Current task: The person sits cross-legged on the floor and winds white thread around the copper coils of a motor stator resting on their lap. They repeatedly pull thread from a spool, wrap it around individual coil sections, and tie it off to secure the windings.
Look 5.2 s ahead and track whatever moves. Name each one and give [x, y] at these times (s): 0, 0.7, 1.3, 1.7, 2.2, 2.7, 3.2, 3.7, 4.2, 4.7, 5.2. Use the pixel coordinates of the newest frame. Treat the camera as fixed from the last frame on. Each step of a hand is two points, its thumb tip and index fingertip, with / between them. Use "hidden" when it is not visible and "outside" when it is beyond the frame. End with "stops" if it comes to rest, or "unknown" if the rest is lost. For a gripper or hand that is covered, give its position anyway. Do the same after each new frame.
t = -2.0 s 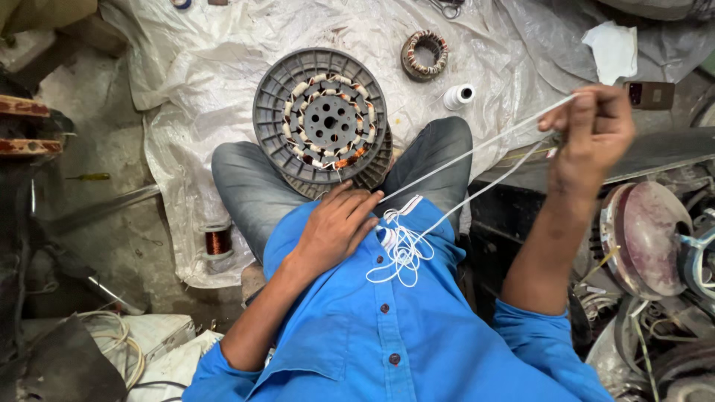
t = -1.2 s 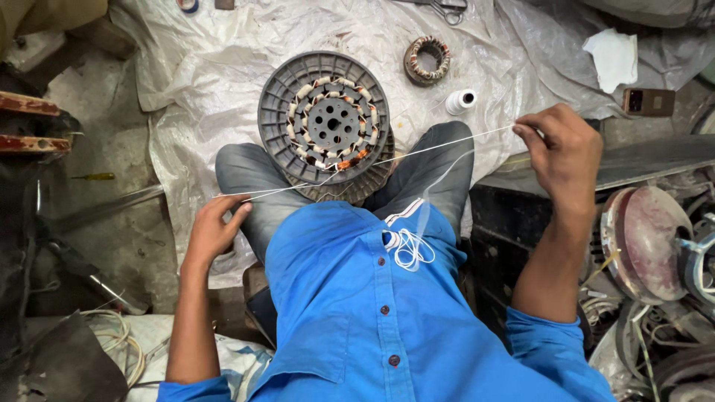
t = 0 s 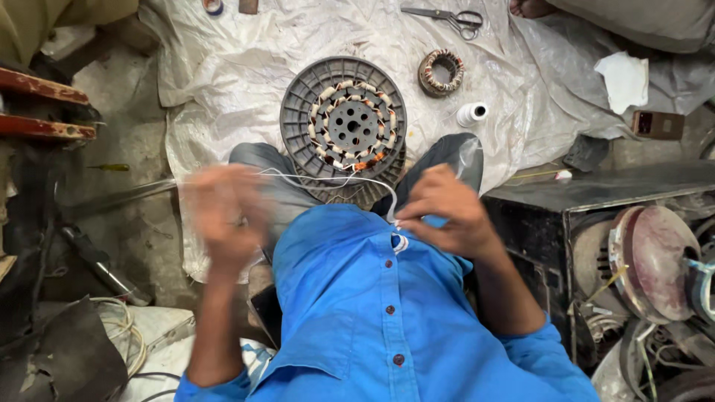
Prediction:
white thread: [324, 180] [256, 173] [284, 200] [283, 202] [271, 184] [269, 181] [263, 173] stops
thin copper wire needle: hidden hidden hidden [443, 188] [410, 194] [375, 200] [356, 179] [366, 161] [365, 159] [364, 160] hidden
right hand: [402, 222]/[406, 213] [428, 203]/[431, 195] [421, 208]/[421, 200] [483, 188]/[482, 184] [416, 211]/[428, 204] [385, 205]/[389, 192] [377, 184]/[376, 171] [383, 159]/[387, 153] [376, 145]/[378, 140] [375, 148]/[377, 141] [379, 165]/[382, 146]

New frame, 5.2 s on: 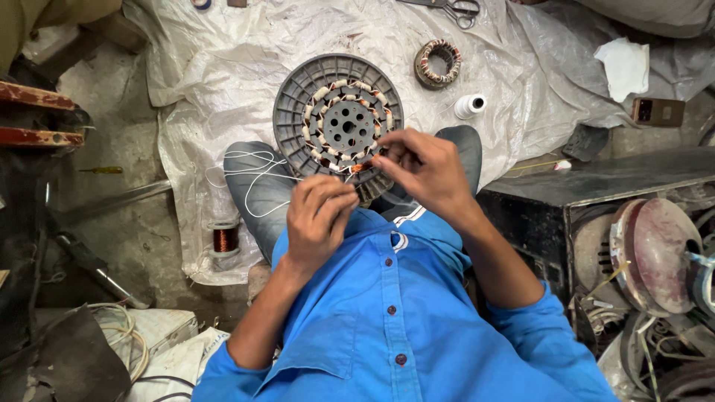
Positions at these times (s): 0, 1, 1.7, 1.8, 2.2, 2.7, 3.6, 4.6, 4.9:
white thread: [259, 176] [283, 217] [336, 213] [336, 213] [331, 199] [351, 193] [374, 191] [372, 206] [386, 207]
thin copper wire needle: hidden hidden hidden hidden [354, 237] [362, 239] [378, 245] hidden hidden
left hand: [357, 201]/[353, 196] [378, 295]/[382, 287] [384, 233]/[389, 241] [390, 251]/[392, 257] [357, 200]/[366, 200] [360, 181]/[349, 170] [379, 207]/[380, 197] [386, 221]/[394, 228] [421, 266]/[423, 259]
right hand: [377, 165]/[380, 145] [387, 219]/[368, 206] [407, 193]/[397, 187] [384, 198]/[377, 189] [390, 227]/[384, 221] [419, 214]/[414, 211] [409, 242]/[409, 236] [440, 215]/[439, 210] [411, 181]/[406, 165]

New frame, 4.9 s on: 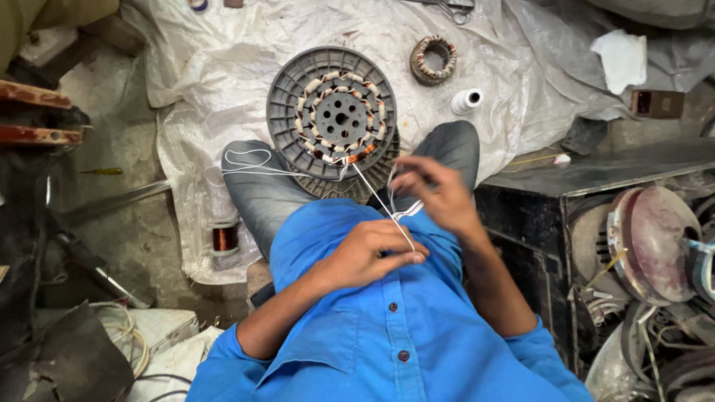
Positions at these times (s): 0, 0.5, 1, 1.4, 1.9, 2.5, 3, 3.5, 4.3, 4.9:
white thread: [380, 203] [369, 224] [389, 225] [376, 238] [392, 226] [392, 231] [392, 235] [389, 235] [405, 240] [404, 238]
left hand: [416, 261]/[418, 254] [354, 201]/[373, 184] [426, 305]/[430, 298] [354, 211]/[380, 211] [420, 284]/[425, 271] [435, 338]/[433, 329] [358, 224]/[397, 224] [421, 337]/[425, 318] [389, 238]/[382, 239] [342, 170]/[339, 158]
right hand: [404, 177]/[399, 161] [408, 281]/[398, 280] [373, 191]/[358, 187] [446, 303]/[433, 304] [381, 212]/[369, 209] [368, 188]/[352, 182] [473, 307]/[460, 303] [365, 212]/[355, 212] [365, 193]/[358, 187] [366, 185]/[358, 181]

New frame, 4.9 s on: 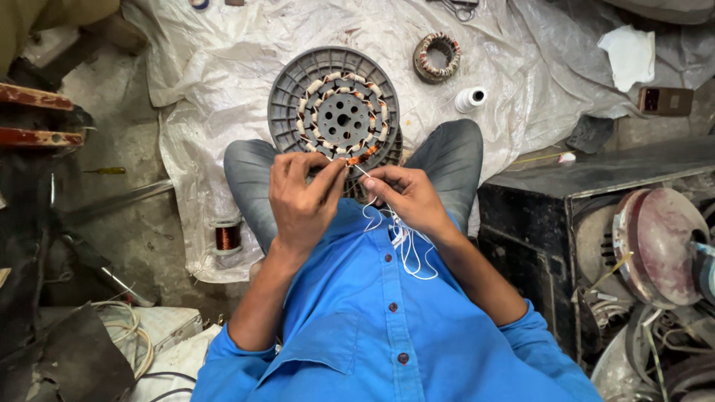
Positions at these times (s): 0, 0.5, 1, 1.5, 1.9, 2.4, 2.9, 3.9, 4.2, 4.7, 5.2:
white thread: [407, 239] [406, 242] [409, 250] [408, 255] [407, 253] [407, 251] [410, 253] [352, 192] [408, 251] [411, 248] [435, 207]
left hand: [345, 170]/[342, 158] [344, 170]/[340, 156] [344, 171]/[344, 158] [345, 170]/[342, 158] [345, 170]/[343, 159] [346, 171]/[344, 159] [345, 172]/[347, 159] [350, 173]/[350, 162] [348, 171]/[347, 159] [401, 229]/[409, 204] [388, 211]/[392, 195]
right hand: [368, 184]/[361, 180] [360, 191]/[352, 187] [353, 196]/[346, 190] [349, 197]/[349, 189] [348, 203]/[350, 195] [352, 204]/[354, 196] [354, 207]/[351, 196] [343, 230]/[347, 227] [367, 211]/[370, 208] [432, 227]/[427, 227] [700, 106]/[656, 122]

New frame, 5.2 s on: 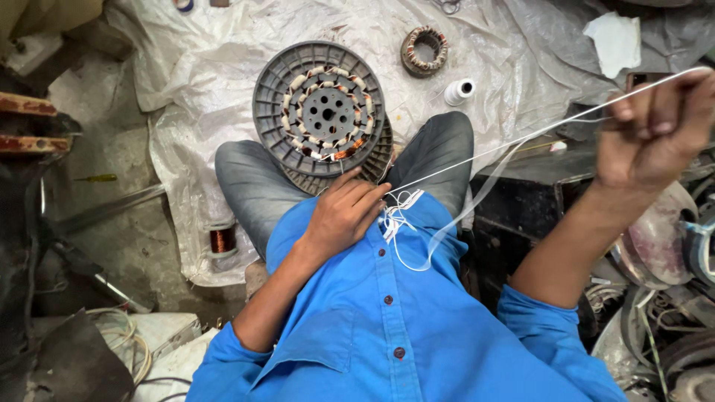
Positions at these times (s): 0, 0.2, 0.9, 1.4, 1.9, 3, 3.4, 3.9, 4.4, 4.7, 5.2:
white thread: [430, 201] [409, 205] [398, 207] [403, 200] [422, 171] [400, 219] [397, 222] [397, 219] [394, 209] stops
thin copper wire needle: hidden hidden hidden hidden hidden [369, 199] [355, 195] [361, 194] [362, 142] [354, 143] [349, 143]
left hand: [383, 207]/[387, 191] [373, 218]/[373, 207] [351, 227]/[346, 223] [338, 218]/[339, 204] [362, 199]/[352, 175] [364, 210]/[360, 197] [350, 201]/[343, 185] [349, 187]/[343, 181] [349, 175]/[339, 170] [345, 178]/[339, 172] [337, 173]/[332, 176]
right hand: [692, 89]/[649, 106] [540, 127]/[536, 132] [384, 157]/[388, 154] [439, 96]/[454, 64] [365, 207]/[357, 175] [382, 197]/[376, 191] [378, 200]/[379, 190] [384, 182]/[384, 175] [376, 137]/[379, 135] [370, 136]/[373, 134] [368, 136]/[371, 133]

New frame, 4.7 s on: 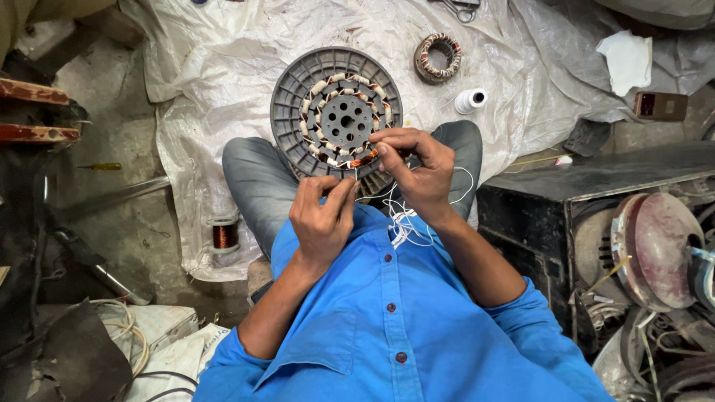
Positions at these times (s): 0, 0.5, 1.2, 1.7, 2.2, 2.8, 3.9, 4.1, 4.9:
white thread: [402, 217] [402, 217] [404, 216] [403, 214] [405, 214] [379, 208] [391, 221] stops
left hand: [355, 185]/[349, 179] [347, 180]/[343, 182] [345, 180]/[338, 183] [348, 180]/[357, 166] [359, 186]/[360, 178] [388, 248]/[401, 228] [352, 211]/[390, 186] [338, 227]/[382, 189] [408, 278]/[444, 265]
right hand: [382, 145]/[385, 143] [381, 145]/[384, 142] [376, 146]/[381, 145] [363, 136]/[368, 133] [364, 145]/[371, 130] [406, 249]/[397, 237] [427, 249]/[415, 243] [474, 179]/[467, 170] [419, 165]/[407, 162]

